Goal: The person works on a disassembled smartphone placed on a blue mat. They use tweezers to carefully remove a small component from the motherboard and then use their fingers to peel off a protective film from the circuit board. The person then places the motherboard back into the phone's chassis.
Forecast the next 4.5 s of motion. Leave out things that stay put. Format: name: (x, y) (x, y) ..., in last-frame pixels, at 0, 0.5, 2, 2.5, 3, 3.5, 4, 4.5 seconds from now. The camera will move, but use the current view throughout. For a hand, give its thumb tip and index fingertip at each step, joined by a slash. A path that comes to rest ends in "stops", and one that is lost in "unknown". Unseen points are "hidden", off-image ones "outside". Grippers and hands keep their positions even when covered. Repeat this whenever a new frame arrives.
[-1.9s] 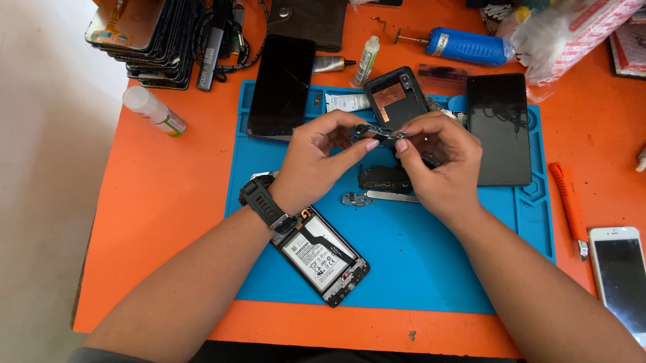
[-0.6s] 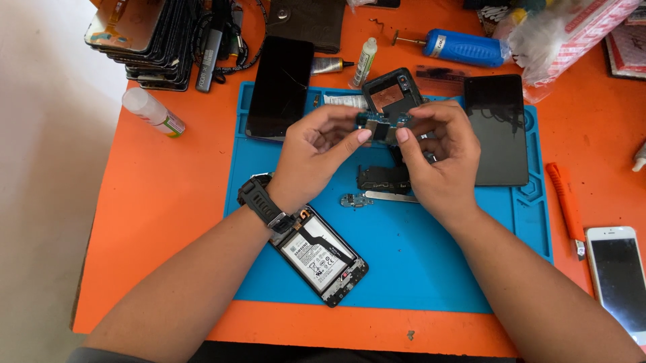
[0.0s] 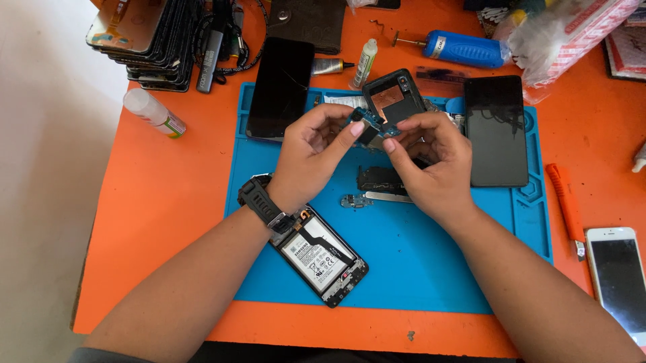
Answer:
blue phone motherboard: (373, 129) (374, 132) (372, 134) (379, 126) (383, 123) (385, 122) (386, 122) (376, 118)
left hand: (359, 126)/(361, 113) (361, 127)/(353, 101) (362, 153)/(363, 103) (361, 144)/(354, 95) (353, 132)/(355, 107) (353, 133)/(358, 111) (356, 138)/(356, 116) (343, 129)/(336, 102)
right hand: (389, 142)/(401, 128) (379, 150)/(400, 113) (382, 156)/(398, 115) (390, 144)/(407, 105) (393, 141)/(413, 104) (394, 140)/(414, 105) (402, 133)/(422, 107) (397, 138)/(406, 116)

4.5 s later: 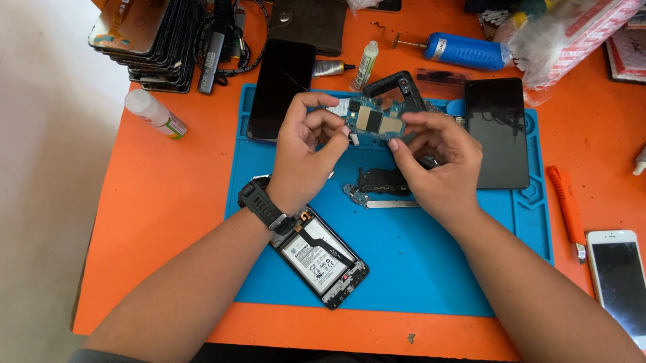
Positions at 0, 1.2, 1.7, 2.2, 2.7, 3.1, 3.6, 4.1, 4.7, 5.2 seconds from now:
blue phone motherboard: (376, 120) (383, 136) (385, 163) (374, 185) (372, 210) (443, 148) (463, 140) (425, 167) (416, 177) (407, 176)
open phone chassis with battery: (314, 251) (314, 251) (314, 251) (312, 252) (324, 242) (368, 145) (355, 143) (360, 154) stops
left hand: (343, 131)/(337, 104) (365, 147)/(363, 114) (294, 271)/(307, 180) (280, 271)/(291, 195) (289, 259)/(311, 181) (363, 152)/(361, 97) (364, 138)/(366, 99) (364, 135)/(368, 110) (369, 154)/(363, 115) (362, 144)/(365, 112)
right hand: (397, 140)/(407, 118) (361, 167)/(404, 107) (370, 171)/(376, 129) (358, 201)/(358, 164) (342, 226)/(360, 218) (384, 144)/(422, 148) (430, 126)/(463, 131) (394, 151)/(396, 126) (385, 161)/(390, 131) (380, 160)/(376, 137)

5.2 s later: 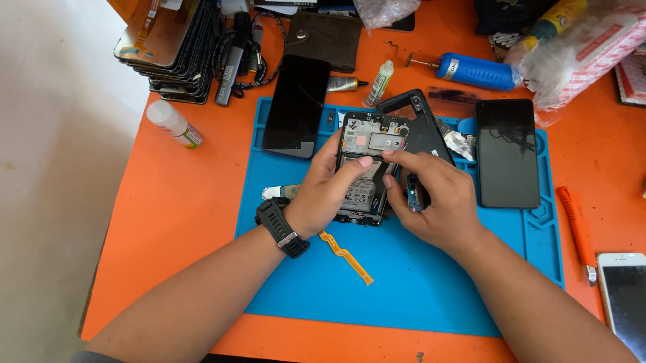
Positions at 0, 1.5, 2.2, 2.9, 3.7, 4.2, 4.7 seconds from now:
blue phone motherboard: (415, 193) (467, 135) (398, 142) (388, 147) (390, 147) (389, 151) (392, 153)
open phone chassis with battery: (367, 168) (377, 181) (374, 184) (374, 185) stops
left hand: (372, 161)/(375, 130) (382, 169)/(386, 135) (383, 174)/(387, 140) (386, 198)/(385, 141) (387, 200)/(388, 141) stops
right hand: (388, 175)/(386, 154) (457, 145)/(483, 143) (421, 146)/(424, 134) (413, 148)/(404, 138) (411, 151)/(410, 136) (414, 151)/(404, 138) (410, 153)/(421, 130)

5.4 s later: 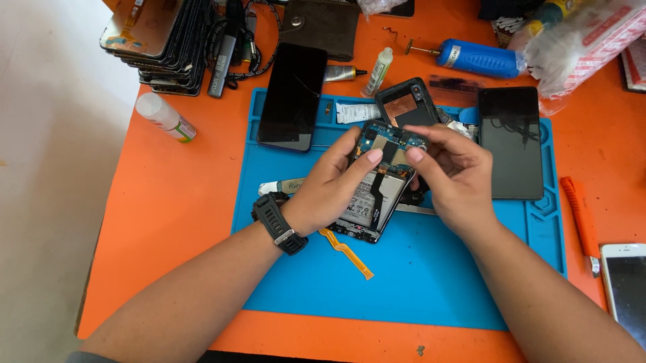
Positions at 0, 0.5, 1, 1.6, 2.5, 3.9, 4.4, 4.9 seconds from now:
blue phone motherboard: (391, 148) (386, 148) (385, 151) (388, 154) (363, 135) (390, 174) (326, 283) (292, 289)
open phone chassis with battery: (378, 183) (374, 182) (372, 186) (374, 189) (368, 167) (402, 176) (356, 264) (328, 261)
orange flex cable: (347, 251) (347, 251) (347, 251) (347, 251) (347, 251) (354, 268) (274, 177) (341, 198)
left hand: (379, 149)/(392, 128) (375, 150)/(387, 128) (380, 155)/(390, 138) (380, 152)/(395, 134) (361, 134)/(363, 138) (332, 259)/(333, 249) (247, 185)/(248, 173) (320, 195)/(328, 189)
right hand: (408, 153)/(407, 130) (427, 150)/(405, 135) (408, 158)/(403, 146) (411, 157)/(408, 155) (375, 194)/(413, 121) (415, 224)/(441, 152) (390, 303)/(366, 230) (344, 301)/(333, 247)

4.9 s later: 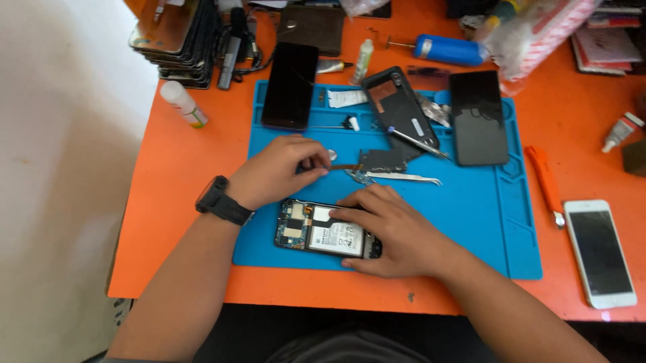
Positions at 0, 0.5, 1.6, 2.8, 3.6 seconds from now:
silver precision screwdriver with blue cap: (418, 143) (418, 143) (451, 121) (428, 173) (430, 176)
left hand: (320, 174)/(327, 168) (334, 203)/(339, 195) (346, 173)/(349, 171) (372, 191)/(372, 163) (375, 197)/(372, 171)
right hand: (343, 264)/(333, 217) (417, 161)/(420, 141) (449, 133)/(453, 129) (411, 187)/(469, 170) (415, 188)/(474, 172)

